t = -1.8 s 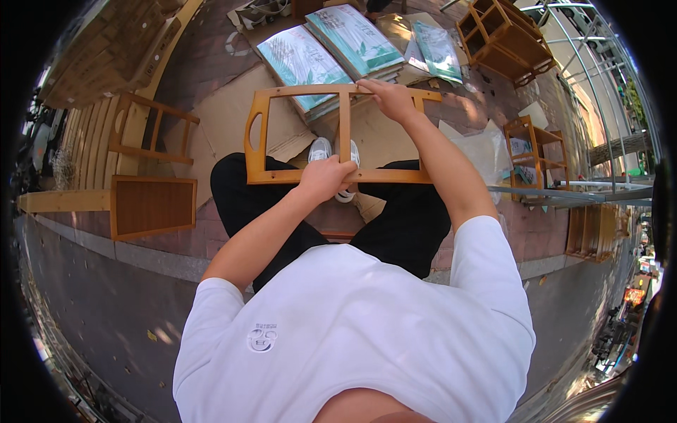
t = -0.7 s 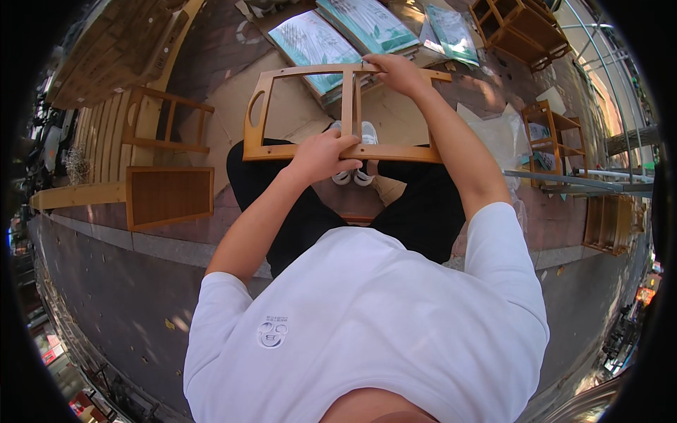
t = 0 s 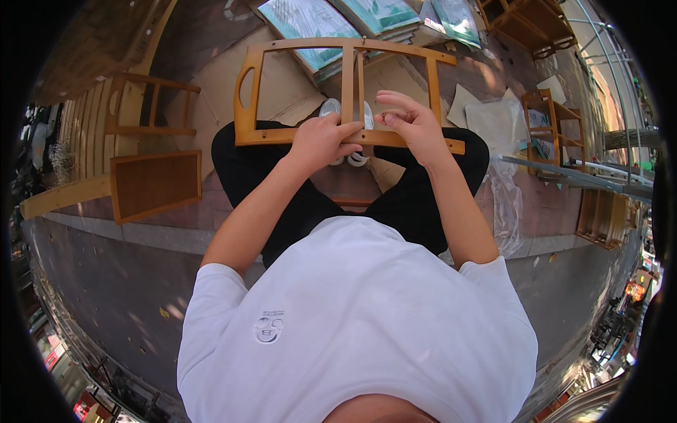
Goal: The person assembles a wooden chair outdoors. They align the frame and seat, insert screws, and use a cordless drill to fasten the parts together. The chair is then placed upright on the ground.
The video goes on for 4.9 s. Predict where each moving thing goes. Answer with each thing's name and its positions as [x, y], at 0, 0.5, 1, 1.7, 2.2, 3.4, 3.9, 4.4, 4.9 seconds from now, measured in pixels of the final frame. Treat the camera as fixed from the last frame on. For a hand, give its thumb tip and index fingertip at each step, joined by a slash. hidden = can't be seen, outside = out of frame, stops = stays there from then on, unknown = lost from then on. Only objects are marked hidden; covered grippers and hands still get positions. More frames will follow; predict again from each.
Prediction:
left hand: [357, 149]/[360, 126] [356, 145]/[356, 123] [358, 139]/[355, 117] [350, 145]/[353, 119] [347, 142]/[349, 121] [357, 146]/[355, 133] [358, 146]/[354, 132] [356, 147]/[354, 129] [343, 144]/[340, 125]
right hand: [388, 118]/[380, 107] [373, 122]/[368, 117] [369, 123]/[366, 117] [379, 140]/[362, 128] [374, 142]/[359, 132] [370, 140]/[367, 136] [363, 139]/[371, 136] [411, 26]/[412, 22] [472, 227]/[473, 228]

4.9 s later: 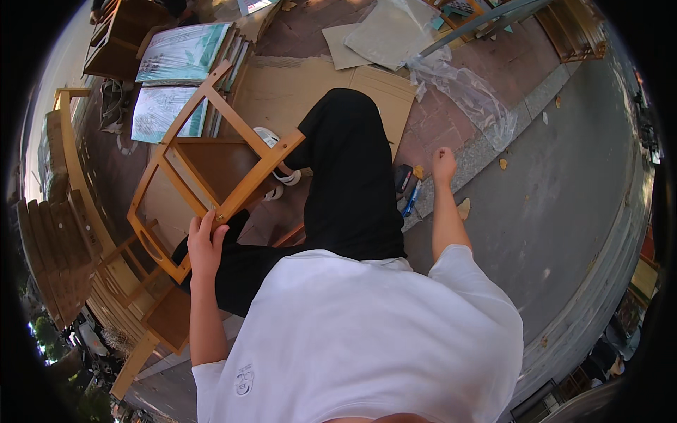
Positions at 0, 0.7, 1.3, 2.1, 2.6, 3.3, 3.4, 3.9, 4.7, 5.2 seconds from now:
wooden side frame with shelf: [201, 174] [192, 185] stops
black cordless drill: [403, 178] [410, 175] [456, 94] [157, 118] [143, 134] [148, 133] [147, 135] [113, 132] [115, 136] [115, 142]
left hand: [226, 224]/[214, 211] [230, 230]/[216, 217] [235, 224]/[224, 209] stops
right hand: [436, 149]/[438, 148] [374, 171]/[378, 158] [445, 92]/[451, 86] [190, 118]/[183, 101] [175, 130]/[178, 112] [178, 129]/[182, 111] [178, 128]/[181, 113] [140, 106]/[140, 98] [145, 112]/[142, 107] [145, 116]/[146, 108]

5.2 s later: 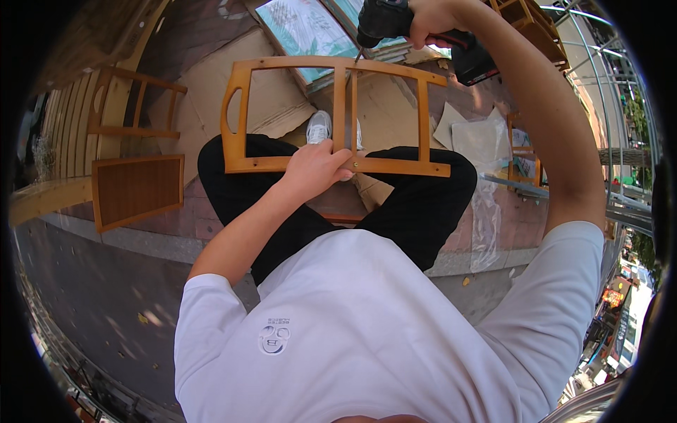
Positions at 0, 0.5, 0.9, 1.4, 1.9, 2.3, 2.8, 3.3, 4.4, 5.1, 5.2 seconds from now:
black cordless drill: [400, 23] [434, 19] [432, 175] [435, 173] [429, 171] [391, 166] [407, 167] [399, 167] [443, 240] stops
left hand: [349, 173]/[347, 156] [348, 173]/[344, 158] [351, 169]/[345, 155] [354, 169]/[349, 155] [353, 169]/[348, 156] [352, 170]/[346, 157] [349, 170]/[347, 154] [350, 172]/[346, 156] [329, 169]/[326, 151] [314, 171]/[307, 155] [313, 170]/[307, 153]
right hand: [425, 49]/[434, 48] [452, 54]/[452, 38] [443, 196]/[435, 171] [448, 195]/[436, 169] [451, 192]/[438, 170] [444, 160]/[432, 155] [442, 179]/[439, 166] [439, 174]/[433, 162] [430, 235]/[432, 236] [412, 205]/[415, 202] [420, 191]/[420, 188]

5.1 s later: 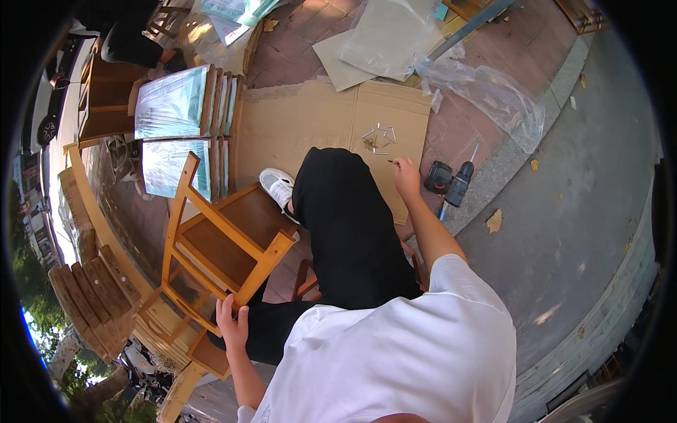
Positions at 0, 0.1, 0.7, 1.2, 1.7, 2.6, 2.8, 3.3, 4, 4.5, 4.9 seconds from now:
wooden side frame with shelf: [206, 254] [205, 250] [207, 257] [206, 257] [207, 257] [206, 258] [205, 261] [208, 256] [202, 265] [212, 239] [214, 244]
brown wooden shelf panel: [209, 356] [209, 356] [209, 356] [209, 356] [209, 356] [209, 356] [209, 356] [209, 356] [209, 356] [217, 341] [217, 340]
handful of metal screws: [378, 137] [378, 137] [369, 140] [370, 140] [371, 138] [396, 140] [400, 141] [421, 143] hidden hidden hidden
left hand: [245, 303]/[233, 296] [244, 303]/[232, 296] [246, 307]/[234, 300] [246, 308]/[233, 300] [245, 307]/[232, 300] [245, 310]/[234, 302] [245, 310]/[234, 302] [249, 306]/[237, 296] [257, 288]/[240, 279] [218, 360]/[211, 366] [218, 361]/[213, 366]
right hand: [396, 168]/[396, 162] [389, 148]/[388, 144] [376, 136]/[375, 136] [377, 141]/[378, 139] [377, 142]/[380, 143] [368, 137]/[370, 139] [368, 138]/[369, 140] [431, 133]/[430, 133] [208, 263]/[223, 252] [217, 243]/[232, 233] [218, 249]/[233, 238]

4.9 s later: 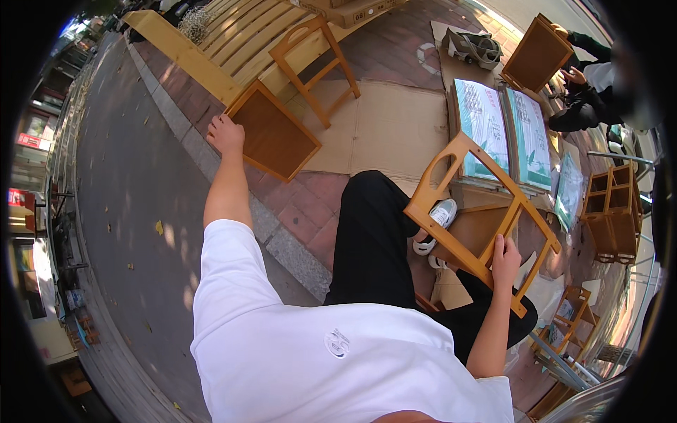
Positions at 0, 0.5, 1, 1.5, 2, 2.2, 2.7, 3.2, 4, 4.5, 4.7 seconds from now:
wooden side frame with shelf: [495, 224] [490, 218] [500, 231] [499, 228] [497, 227] [495, 226] [489, 219] [489, 226] [482, 224] stops
brown wooden shelf panel: [272, 131] [336, 123] [430, 173] [440, 178] [440, 184] [440, 187] [436, 188] [432, 187] [444, 185] stops
left hand: [233, 127]/[222, 116] [329, 111]/[323, 100] [428, 165]/[429, 148] [417, 201]/[418, 192] [418, 217]/[413, 214] [417, 216]/[411, 215] [418, 214]/[411, 213] [418, 216]/[413, 214] [427, 222]/[427, 207] [430, 225]/[433, 208] [431, 225]/[433, 208]
right hand: [500, 235]/[502, 249] [485, 224]/[492, 238] [497, 236]/[500, 251] [494, 233]/[496, 248] [492, 230]/[495, 244] [505, 229]/[499, 239] [534, 235]/[532, 230] [498, 172]/[495, 178] [473, 143]/[482, 142] stops

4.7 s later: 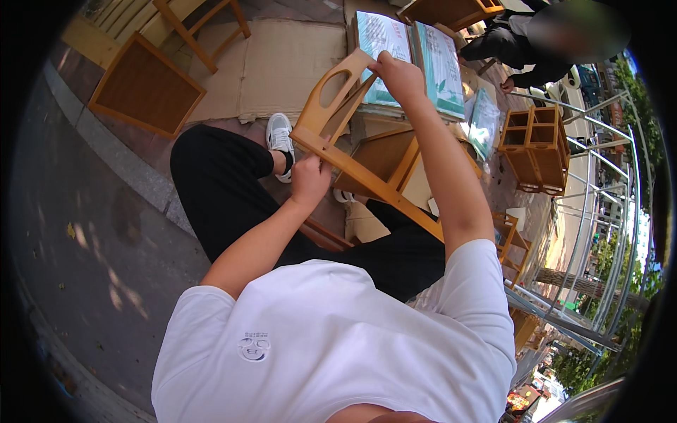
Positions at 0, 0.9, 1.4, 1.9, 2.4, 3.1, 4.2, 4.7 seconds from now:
right hand: [371, 64]/[385, 66] [385, 67]/[389, 60] [385, 71]/[388, 69] [385, 67]/[391, 69] [388, 70]/[392, 71] [385, 67]/[388, 67] [390, 69]/[392, 69] [385, 65]/[389, 65]

